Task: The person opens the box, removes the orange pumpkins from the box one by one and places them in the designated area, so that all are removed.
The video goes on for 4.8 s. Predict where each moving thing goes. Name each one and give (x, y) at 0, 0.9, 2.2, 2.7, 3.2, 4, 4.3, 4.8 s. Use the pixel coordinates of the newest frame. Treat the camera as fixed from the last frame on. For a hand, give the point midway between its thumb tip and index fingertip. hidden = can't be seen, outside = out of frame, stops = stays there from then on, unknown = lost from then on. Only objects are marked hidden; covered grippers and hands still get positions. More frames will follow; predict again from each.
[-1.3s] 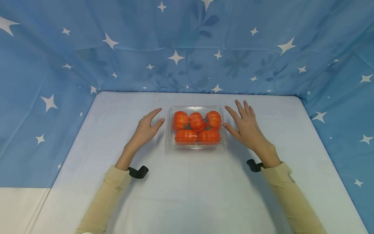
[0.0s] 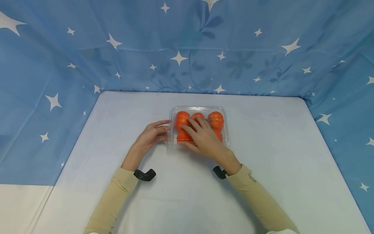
right hand: (185, 135) (178, 138) (188, 138) (202, 138) (209, 139) (222, 135) stops

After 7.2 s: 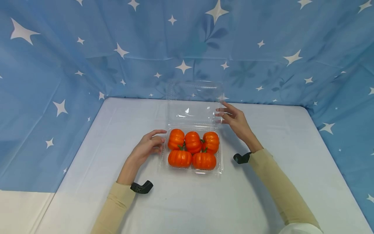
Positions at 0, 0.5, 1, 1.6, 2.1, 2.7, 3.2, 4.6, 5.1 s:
small orange pumpkin: (211, 142) (211, 142) (211, 142) (211, 142) (210, 141) (211, 141) (212, 139) (230, 127) (233, 124)
right hand: (223, 108) (220, 115) (223, 117) (219, 133) (212, 141) (211, 141) (215, 139) (239, 128) (242, 126)

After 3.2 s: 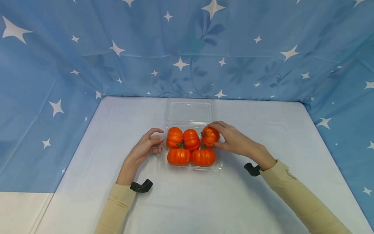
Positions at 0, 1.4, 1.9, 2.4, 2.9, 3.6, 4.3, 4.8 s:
small orange pumpkin: (210, 136) (228, 124) (231, 121) stops
right hand: (213, 136) (237, 125) (240, 123) (240, 119) (239, 119) (231, 125) (207, 152) (205, 156)

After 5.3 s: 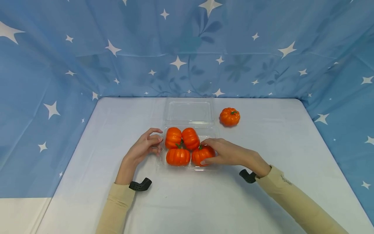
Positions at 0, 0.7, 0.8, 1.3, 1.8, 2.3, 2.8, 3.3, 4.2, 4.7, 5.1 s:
small orange pumpkin: (203, 156) (207, 151) (209, 150) (219, 141) (234, 135) (250, 128) (257, 122) (251, 117) stops
right hand: (204, 156) (210, 152) (212, 150) (224, 142) (241, 137) (257, 129) (263, 123) (257, 119) (254, 116) (244, 116) (232, 118)

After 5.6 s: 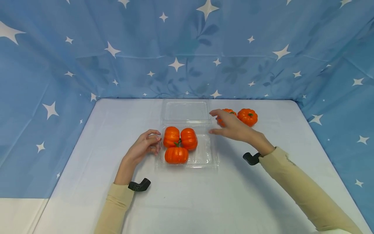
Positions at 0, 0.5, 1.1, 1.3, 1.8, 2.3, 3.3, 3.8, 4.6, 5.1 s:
small orange pumpkin: (189, 139) (189, 139) (189, 139) (189, 139) (195, 142) (199, 144) (201, 142) (212, 134) (229, 129) (229, 129)
right hand: (213, 123) (198, 131) (186, 135) (186, 136) (195, 140) (201, 142) (207, 142) (220, 134) (237, 130) (238, 129)

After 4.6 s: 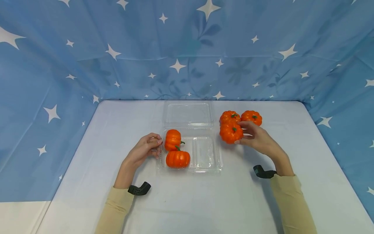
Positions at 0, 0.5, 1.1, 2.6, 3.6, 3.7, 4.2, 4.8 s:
right hand: (240, 133) (241, 132) (238, 131) (222, 130) (189, 147) (186, 150) (179, 155) (179, 155)

